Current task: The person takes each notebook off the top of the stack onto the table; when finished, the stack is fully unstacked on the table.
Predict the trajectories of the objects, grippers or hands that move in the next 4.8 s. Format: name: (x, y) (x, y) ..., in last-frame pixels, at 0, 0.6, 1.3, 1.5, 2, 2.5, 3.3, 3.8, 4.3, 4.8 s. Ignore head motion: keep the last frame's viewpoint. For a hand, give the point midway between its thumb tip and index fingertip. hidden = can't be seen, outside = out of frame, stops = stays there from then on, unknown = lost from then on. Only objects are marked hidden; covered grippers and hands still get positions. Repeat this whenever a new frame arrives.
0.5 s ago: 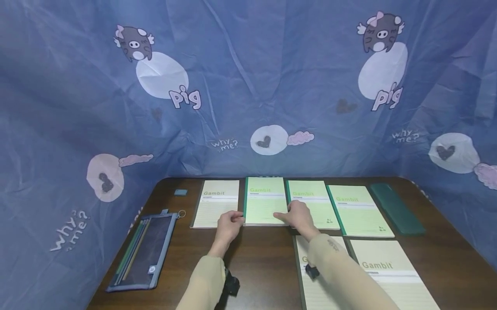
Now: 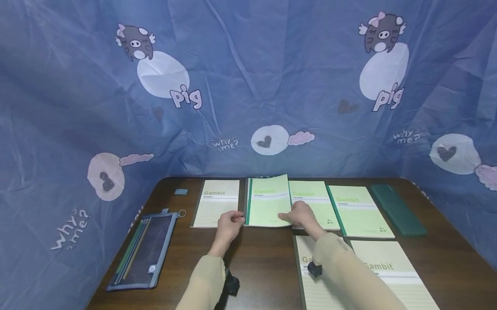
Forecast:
green Gambit notebook: (268, 201) (270, 219) (270, 261) (269, 268) (267, 272) stops
right hand: (281, 213) (282, 224) (283, 268) (282, 276) (283, 287) (287, 287) (286, 281) (287, 252) (288, 219) (284, 215)

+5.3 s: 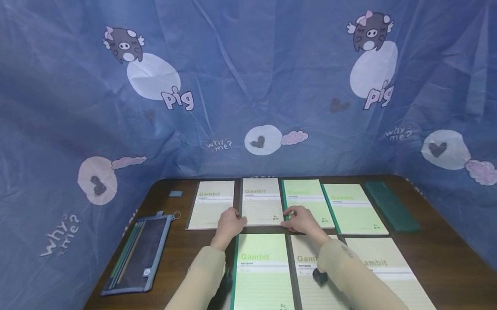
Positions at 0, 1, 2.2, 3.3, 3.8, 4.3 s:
beige Gambit notebook: (261, 201) (261, 201) (261, 201) (205, 224) (203, 246) (200, 269)
left hand: (240, 214) (245, 205) (243, 199) (185, 220) unknown

